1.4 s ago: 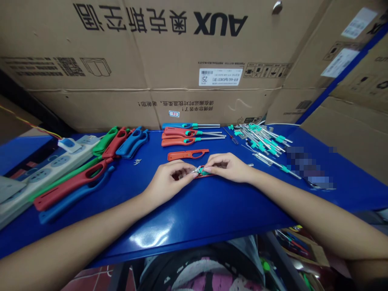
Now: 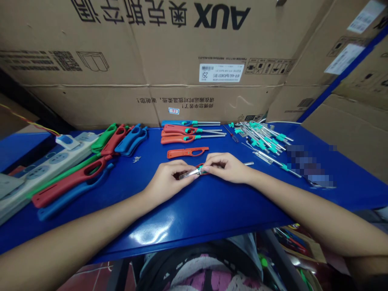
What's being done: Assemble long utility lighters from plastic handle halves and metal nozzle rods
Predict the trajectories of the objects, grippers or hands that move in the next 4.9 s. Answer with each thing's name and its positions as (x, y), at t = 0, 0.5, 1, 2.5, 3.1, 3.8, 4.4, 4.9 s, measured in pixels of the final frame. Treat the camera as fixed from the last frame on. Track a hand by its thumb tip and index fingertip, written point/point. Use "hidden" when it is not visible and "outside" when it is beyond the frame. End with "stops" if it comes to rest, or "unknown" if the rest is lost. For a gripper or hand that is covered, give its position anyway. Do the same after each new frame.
right hand: (204, 170)/(202, 173) (202, 170)/(201, 174) (200, 172)/(203, 175) (203, 169)/(205, 170) (201, 169)/(203, 173) (206, 159)/(202, 157) (208, 173)/(196, 170) (207, 178)/(193, 174)

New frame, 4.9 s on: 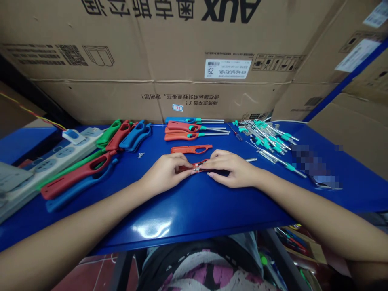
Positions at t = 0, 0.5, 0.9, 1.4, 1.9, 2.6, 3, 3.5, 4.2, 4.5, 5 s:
metal nozzle rod with teal collar: (250, 160) (252, 162) (256, 161) (226, 164) (225, 163) hidden hidden (233, 148) (226, 146) (229, 148) (229, 148)
left hand: (195, 171)/(196, 170) (196, 170)/(195, 170) (193, 169)/(197, 169) (192, 171)/(194, 170) (192, 170)/(195, 165) (197, 179)/(209, 171) (196, 178)/(208, 170) (197, 178)/(209, 173) (198, 180)/(207, 172) stops
right hand: (211, 176)/(197, 171) (211, 177)/(197, 172) (215, 170)/(205, 168) (220, 168)/(217, 168) (217, 168)/(216, 167) (218, 167)/(216, 168) (218, 170)/(212, 171) (217, 171)/(209, 170) (215, 173)/(206, 168) (215, 174)/(207, 170) (215, 175)/(208, 170)

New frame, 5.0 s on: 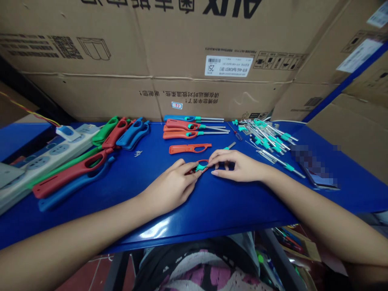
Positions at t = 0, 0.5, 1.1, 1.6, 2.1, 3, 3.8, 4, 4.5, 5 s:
metal nozzle rod with teal collar: (229, 148) (229, 148) (230, 148) (231, 148) (231, 148) hidden (220, 165) (221, 164) (220, 165) (224, 166)
left hand: (196, 181)/(205, 173) (196, 180)/(204, 172) (197, 181)/(205, 174) (196, 181)/(205, 174) (196, 181)/(206, 174) (193, 177)/(203, 172) (186, 167)/(185, 169) (186, 166)/(186, 169) (175, 151)/(178, 149) (185, 151)/(184, 153)
right hand: (214, 175)/(207, 170) (215, 176)/(205, 171) (215, 176)/(204, 171) (216, 178)/(208, 171) (215, 178)/(204, 172) (217, 170)/(209, 167) (219, 166)/(222, 168) (219, 165)/(222, 168) (220, 166)/(220, 168) (216, 157)/(216, 153)

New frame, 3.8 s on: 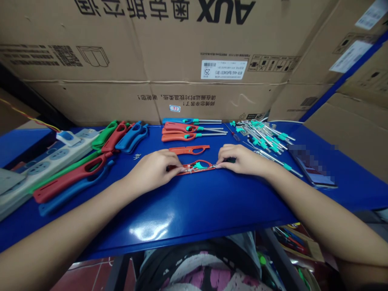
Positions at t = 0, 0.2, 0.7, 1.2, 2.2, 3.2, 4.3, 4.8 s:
red handle cover half: (189, 150) (189, 150) (189, 149) (193, 156) (193, 166) (193, 167) (196, 160) (197, 165)
left hand: (184, 169)/(184, 171) (184, 168)/(185, 171) (173, 154)/(176, 152) (183, 153)/(182, 155) (184, 171)/(187, 163) (183, 173)/(186, 166) (185, 166)/(186, 161) (192, 172)/(192, 165)
right hand: (217, 167)/(220, 169) (217, 166)/(220, 169) (218, 167)/(218, 169) (214, 159)/(214, 154) (215, 169)/(215, 167) (215, 171)/(214, 169) (213, 163)/(214, 157) (209, 168)/(209, 162)

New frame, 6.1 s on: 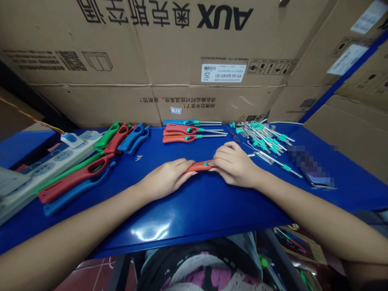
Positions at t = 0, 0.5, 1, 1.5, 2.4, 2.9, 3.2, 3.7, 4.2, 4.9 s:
red handle half with teal trigger: (198, 168) (199, 169) (199, 169) (199, 171) (191, 162) (197, 168) (196, 168) (197, 170) (199, 173) (195, 166)
red handle cover half: (198, 167) (199, 167) (199, 167) (199, 170) (191, 161) (197, 167) (196, 167) (197, 169) (199, 171) (195, 165)
metal nozzle rod with teal collar: hidden hidden hidden (247, 157) (217, 153) (213, 163) (212, 163) (228, 161) (212, 169) (225, 159)
left hand: (195, 174)/(197, 166) (196, 174)/(196, 170) (196, 175)/(197, 167) (197, 176)/(198, 172) (188, 167)/(188, 163) (193, 174)/(194, 168) (192, 174)/(193, 169) (194, 175)/(197, 171) (196, 179)/(196, 173) (188, 170)/(189, 163)
right hand: (213, 166)/(212, 167) (208, 169)/(206, 163) (213, 164)/(215, 166) (209, 167)/(209, 169) (219, 155)/(218, 152) (210, 167)/(208, 163) (211, 166)/(208, 163) (212, 165)/(209, 166) (209, 171)/(211, 172) (222, 164)/(221, 159)

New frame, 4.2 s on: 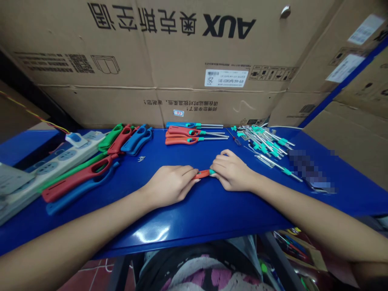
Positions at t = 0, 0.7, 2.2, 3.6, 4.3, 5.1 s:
red handle half with teal trigger: (201, 175) (197, 168) (195, 175) (194, 173) (200, 171) (200, 171)
red handle cover half: (201, 173) (197, 167) (195, 173) (194, 172) (200, 169) (200, 169)
metal nozzle rod with teal collar: (214, 171) (227, 162) (233, 161) (238, 161) (241, 159) (241, 159)
small red-handled screwdriver: (235, 138) (235, 138) (159, 154) (178, 139) (190, 139) (192, 140)
tiny metal screw: hidden hidden (137, 161) (159, 150) (180, 151) (180, 152)
left hand: (198, 180)/(198, 175) (190, 172)/(191, 165) (191, 180)/(194, 174) (194, 178)/(197, 168) (185, 152)/(182, 152) (185, 153)/(184, 155)
right hand: (211, 173)/(212, 174) (224, 166)/(222, 162) (165, 152)/(170, 151) (184, 128)/(187, 135) (196, 122)/(197, 130) (196, 123)/(198, 131)

